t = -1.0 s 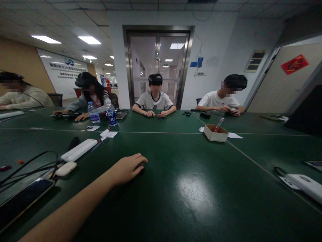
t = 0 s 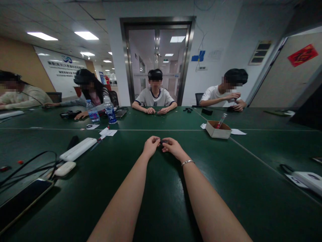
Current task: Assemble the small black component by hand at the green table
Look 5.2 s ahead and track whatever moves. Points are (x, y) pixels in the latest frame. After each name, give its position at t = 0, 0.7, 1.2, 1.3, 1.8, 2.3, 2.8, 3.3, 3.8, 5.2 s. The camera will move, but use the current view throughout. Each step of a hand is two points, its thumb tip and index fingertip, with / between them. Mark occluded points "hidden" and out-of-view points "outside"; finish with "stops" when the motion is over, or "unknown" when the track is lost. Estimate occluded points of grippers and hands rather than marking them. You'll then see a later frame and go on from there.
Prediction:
left hand: (159, 139)/(160, 138) (160, 139)/(159, 137) (160, 138)/(160, 138) (160, 139)/(160, 138) (160, 138)/(159, 141) (160, 137)/(158, 143) (159, 136)/(158, 144) (158, 136)/(157, 146) (160, 136)/(158, 144) (158, 137)/(160, 138)

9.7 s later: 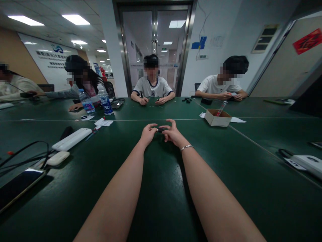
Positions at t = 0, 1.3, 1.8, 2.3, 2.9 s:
right hand: (160, 129)/(166, 122) (163, 129)/(163, 125) (162, 130)/(163, 126) (162, 129)/(163, 127) (157, 135)/(157, 132)

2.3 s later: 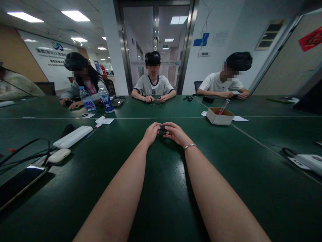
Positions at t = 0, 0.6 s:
right hand: (164, 128)/(164, 125) (158, 133)/(158, 130)

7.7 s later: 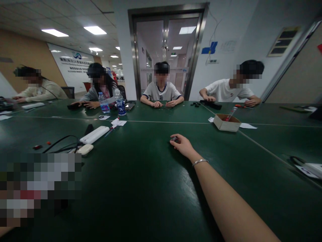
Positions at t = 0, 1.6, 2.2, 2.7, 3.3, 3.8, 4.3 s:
right hand: (170, 142)/(170, 137) (169, 142)/(173, 139) (170, 140)/(171, 137) (173, 141)/(174, 135) (175, 136)/(176, 134) stops

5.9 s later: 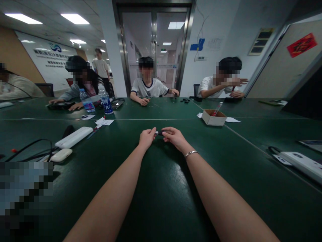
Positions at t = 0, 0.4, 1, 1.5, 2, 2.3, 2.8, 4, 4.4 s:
left hand: (155, 128)/(155, 136) (155, 128)/(156, 137) (157, 126)/(157, 135) (159, 127)/(158, 132) stops

